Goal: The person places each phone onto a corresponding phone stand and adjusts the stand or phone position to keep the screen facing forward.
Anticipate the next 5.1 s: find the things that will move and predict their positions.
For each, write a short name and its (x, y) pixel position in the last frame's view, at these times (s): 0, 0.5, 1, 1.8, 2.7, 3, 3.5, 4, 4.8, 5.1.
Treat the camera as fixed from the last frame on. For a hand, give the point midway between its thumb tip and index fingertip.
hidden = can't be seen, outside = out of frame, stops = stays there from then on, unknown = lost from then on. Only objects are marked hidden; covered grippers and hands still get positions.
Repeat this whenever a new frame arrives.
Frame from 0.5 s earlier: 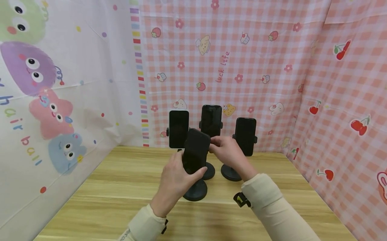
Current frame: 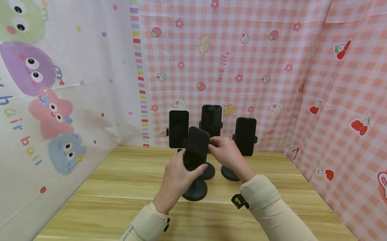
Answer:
black smartphone: (196, 149) (195, 145) (195, 143) (195, 141) (193, 141) (193, 141) (195, 143) (199, 145) stops
left hand: (196, 156) (194, 153) (194, 151) (194, 150) (192, 149) (192, 149) (188, 143) (190, 144) stops

